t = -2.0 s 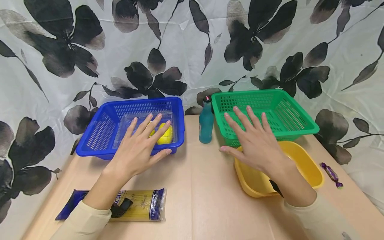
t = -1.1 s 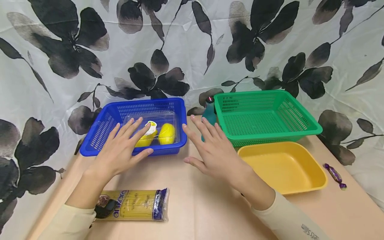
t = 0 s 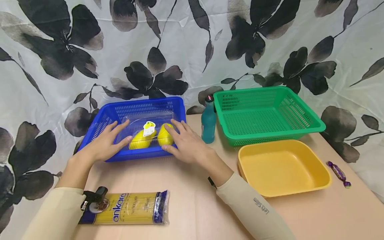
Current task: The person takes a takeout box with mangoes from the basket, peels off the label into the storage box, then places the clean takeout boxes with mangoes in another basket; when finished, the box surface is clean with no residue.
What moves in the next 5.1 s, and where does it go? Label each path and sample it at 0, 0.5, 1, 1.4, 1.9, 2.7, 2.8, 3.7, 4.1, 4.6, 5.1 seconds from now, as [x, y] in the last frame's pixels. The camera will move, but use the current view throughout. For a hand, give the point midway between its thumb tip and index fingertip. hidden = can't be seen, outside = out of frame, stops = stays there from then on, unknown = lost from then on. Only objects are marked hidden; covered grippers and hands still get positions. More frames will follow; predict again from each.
clear plastic takeout box with mangoes: [148, 131] [148, 131] [145, 131] [143, 127] [136, 121] [145, 120] [149, 123] [185, 160] [196, 178] [200, 183] [199, 182]
white and yellow label sticker: [149, 129] [149, 129] [148, 127] [147, 125] [140, 117] [149, 118] [153, 120] [188, 155] [198, 170] [202, 176] [201, 176]
left hand: [128, 130] [128, 129] [125, 130] [122, 129] [111, 122] [116, 125] [120, 127] [145, 169] [154, 184] [161, 189] [165, 190]

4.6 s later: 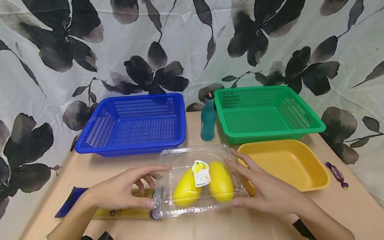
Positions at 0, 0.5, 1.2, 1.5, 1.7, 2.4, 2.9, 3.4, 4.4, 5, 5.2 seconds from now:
left hand: [160, 186] [163, 186] [171, 181] stops
right hand: [225, 181] [220, 180] [221, 182] [224, 182] [221, 177] [202, 182] [201, 184] [204, 185] [201, 178] [202, 182] [201, 179]

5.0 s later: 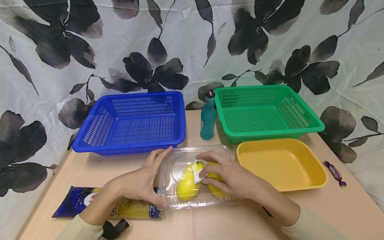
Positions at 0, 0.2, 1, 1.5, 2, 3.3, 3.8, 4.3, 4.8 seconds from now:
white and yellow label sticker: [198, 171] [198, 170] [205, 154] [227, 145] [249, 143] [271, 160] [273, 160] stops
right hand: [202, 182] [201, 178] [211, 161] [232, 152] [256, 149] [271, 161] [275, 164] [271, 157] [252, 157]

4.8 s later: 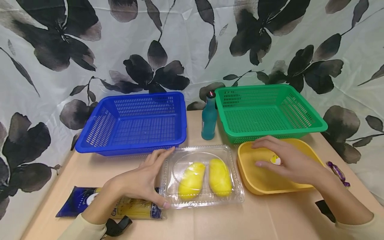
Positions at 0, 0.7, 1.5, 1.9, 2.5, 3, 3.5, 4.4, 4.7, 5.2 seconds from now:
clear plastic takeout box with mangoes: [202, 176] [201, 176] [201, 175] [203, 178] [215, 172] [232, 155] [255, 137] [271, 110] [272, 106] [265, 111]
left hand: [171, 176] [170, 178] [173, 180] [174, 181] [183, 179] [199, 163] [222, 146] [246, 118] [249, 113] [247, 116]
right hand: [253, 158] [229, 169] [226, 179] [231, 181] [247, 177] [266, 163] [290, 146] [303, 119] [300, 112] [288, 114]

